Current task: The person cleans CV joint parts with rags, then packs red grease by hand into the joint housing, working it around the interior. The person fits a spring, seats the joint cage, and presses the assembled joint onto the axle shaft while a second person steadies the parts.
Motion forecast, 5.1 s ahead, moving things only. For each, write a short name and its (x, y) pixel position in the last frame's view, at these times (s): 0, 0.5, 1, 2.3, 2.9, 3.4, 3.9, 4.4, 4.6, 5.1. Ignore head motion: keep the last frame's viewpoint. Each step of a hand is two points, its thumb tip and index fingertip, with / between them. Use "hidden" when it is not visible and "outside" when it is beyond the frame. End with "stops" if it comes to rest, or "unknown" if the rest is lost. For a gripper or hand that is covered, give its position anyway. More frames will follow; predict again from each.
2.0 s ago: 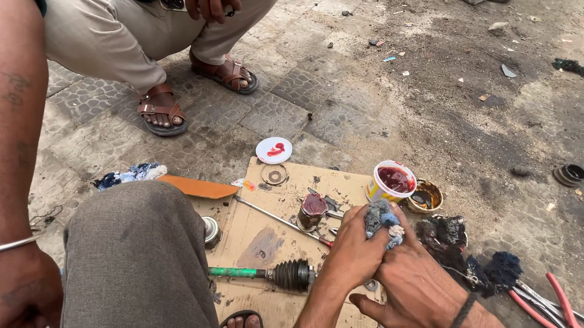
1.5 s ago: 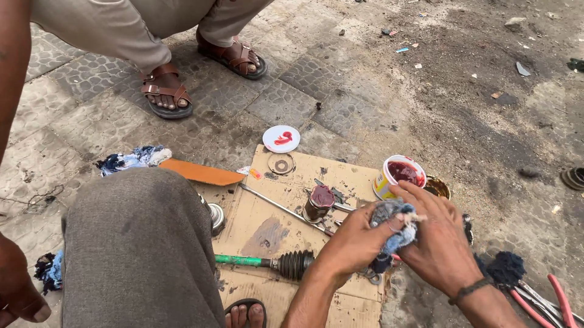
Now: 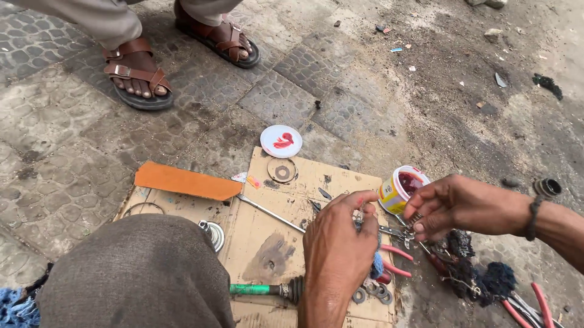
blue-grey cleaning rag: (376, 262) (418, 267) (420, 243) (427, 242) (423, 287) (431, 293) (439, 269) (432, 270) (425, 267) (378, 285)
metal coil spring: (412, 220) (439, 229) (441, 217) (450, 219) (446, 205) (449, 213) (445, 212) (450, 217) (447, 214) (284, 291)
left hand: (368, 206)/(366, 198) (440, 231)/(427, 225) (439, 229)/(430, 217) (463, 231)/(449, 227) (447, 231)/(407, 211) (443, 217)/(424, 227) (444, 214)/(420, 216) (440, 216)/(415, 218) (433, 213)/(409, 214) (387, 206)/(357, 219)
right hand: (415, 227)/(401, 220) (439, 231)/(423, 223) (438, 210)/(427, 210) (442, 218)/(434, 208) (463, 204)/(448, 191) (451, 209)/(441, 209) (463, 173)/(444, 179) (493, 178)/(491, 178) (469, 197)/(452, 175) (383, 249)/(367, 219)

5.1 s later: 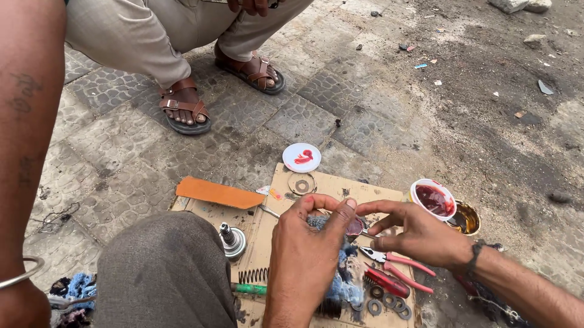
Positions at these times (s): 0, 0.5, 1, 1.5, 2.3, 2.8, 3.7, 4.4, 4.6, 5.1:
blue-grey cleaning rag: (342, 273) (307, 267) (320, 296) hidden hidden hidden hidden hidden hidden (354, 176)
metal coil spring: (255, 275) (305, 310) (385, 253) (402, 255) (354, 216) (356, 215) (348, 213) (352, 216) stops
left hand: (346, 200)/(327, 215) (297, 191)/(297, 201) (355, 274)/(346, 265) (346, 248)/(340, 250) (302, 301)/(283, 291) (296, 300)/(280, 291) (295, 299)/(278, 293) (294, 299)/(277, 282) (291, 301)/(275, 279) (292, 247)/(258, 176)
right hand: (375, 248)/(360, 220) (348, 304)/(336, 295) (380, 274)/(356, 255) (393, 260)/(376, 246) (365, 213)/(360, 207) (367, 208)/(363, 203) (355, 217)/(349, 208) (351, 210)/(354, 205) (352, 206)/(357, 199) (338, 200)/(324, 187)

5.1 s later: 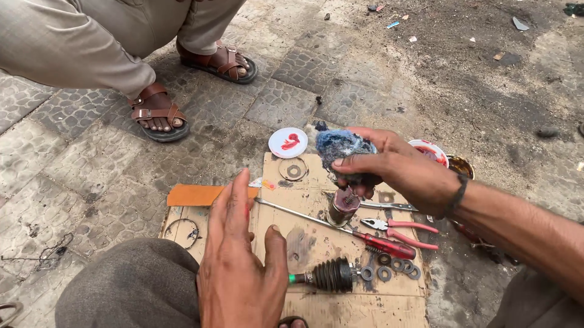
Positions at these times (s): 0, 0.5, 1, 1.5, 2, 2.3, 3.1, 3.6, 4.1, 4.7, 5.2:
blue-grey cleaning rag: (345, 153) (389, 200) (481, 127) (515, 90) (421, 129) (358, 168) (354, 181) (316, 230) (319, 252) (349, 259) (317, 198)
green axle shaft with black rubber boots: (294, 278) (294, 278) (278, 276) (402, 199) (338, 210) (325, 191) (320, 205) (293, 176) (297, 184) (301, 197) (330, 226)
left hand: (290, 234)/(245, 169) (374, 286)/(379, 238) (321, 290)/(321, 258) (417, 225)/(395, 165) (370, 235)/(335, 178) (360, 215)/(326, 174) (354, 226)/(314, 160) (319, 198)/(278, 160) (311, 199)/(282, 160) (330, 208)/(289, 165) (360, 231)/(328, 187)
right hand: (331, 180)/(317, 169) (381, 177)/(381, 143) (449, 121)/(456, 85) (472, 104)/(467, 98) (431, 106)/(416, 117) (356, 170)/(339, 160) (381, 178)/(362, 159) (349, 204)/(331, 191) (329, 219)/(332, 182) (373, 250)/(357, 225) (338, 185)/(334, 159)

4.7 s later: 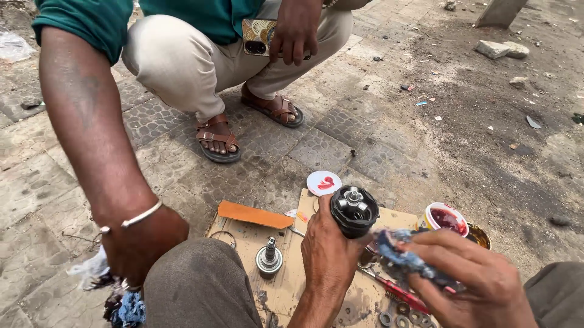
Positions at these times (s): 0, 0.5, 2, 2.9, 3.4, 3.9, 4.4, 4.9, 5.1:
blue-grey cleaning rag: (406, 258) (376, 215) outside stops
green axle shaft with black rubber boots: (353, 217) (375, 240) (367, 202) (366, 201) (380, 207) (381, 211) stops
steel tripod roller ring: hidden hidden hidden hidden (431, 197) (399, 208) (398, 213) (388, 217) (388, 212)
left hand: (366, 232)/(337, 192) (390, 255)/(366, 216) (385, 222)/(353, 186) (383, 218)/(353, 185) (406, 226)/(360, 173) (410, 230)/(377, 187) (408, 241)/(380, 200) (400, 245)/(383, 208) (398, 239)/(381, 201)
right hand: (406, 269)/(396, 246) (380, 213)/(378, 192) outside (384, 321)/(383, 311) (429, 213)/(422, 199) (403, 215)/(408, 196) (398, 225)/(403, 190) (418, 228)/(410, 221) (401, 317)/(404, 318)

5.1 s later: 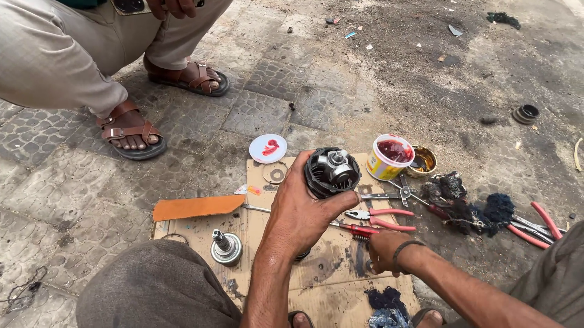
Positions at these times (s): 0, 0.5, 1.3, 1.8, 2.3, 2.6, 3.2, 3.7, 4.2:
green axle shaft with black rubber boots: (330, 179) (339, 184) (336, 184) (312, 173) (311, 173) (319, 178) (328, 179) (332, 184) (327, 174)
steel tripod roller ring: (341, 175) (350, 182) (349, 182) (306, 167) (311, 167) (314, 168) (320, 169) (320, 175) (317, 168)
steel tripod roller ring: (371, 256) (361, 214) (347, 153) (318, 147) (311, 149) (321, 151) (343, 154) (348, 164) (343, 153)
steel tripod roller ring: (373, 252) (373, 252) (373, 252) (373, 252) (363, 236) (356, 223) (333, 182) (326, 189) (321, 167)
left hand: (357, 201)/(332, 166) (361, 205)/(330, 164) (358, 206)/(330, 168) (344, 186)/(304, 159) (340, 184)/(296, 146) (352, 186)/(296, 154) (363, 195)/(315, 154) (361, 207)/(317, 158) (357, 191)/(309, 150)
right hand: (379, 268)/(382, 268) (372, 249)/(376, 247) (355, 159)/(343, 157) (386, 226)/(391, 230) (378, 254)/(376, 246) (377, 261)/(374, 253) (358, 188)/(350, 170) (366, 167)/(356, 135) (327, 218)/(333, 202)

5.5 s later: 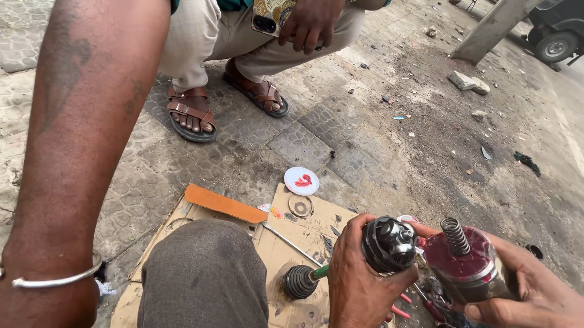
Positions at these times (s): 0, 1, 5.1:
metal coil spring: (454, 236) (428, 232) hidden
grease-filled metal joint housing: (465, 269) (483, 229) hidden
green axle shaft with black rubber boots: (351, 261) (351, 256) (346, 239)
left hand: (414, 269)/(371, 218) (414, 269)/(376, 215) (398, 237)/(404, 213)
right hand: (467, 305)/(447, 240) (517, 240)/(449, 193) unknown

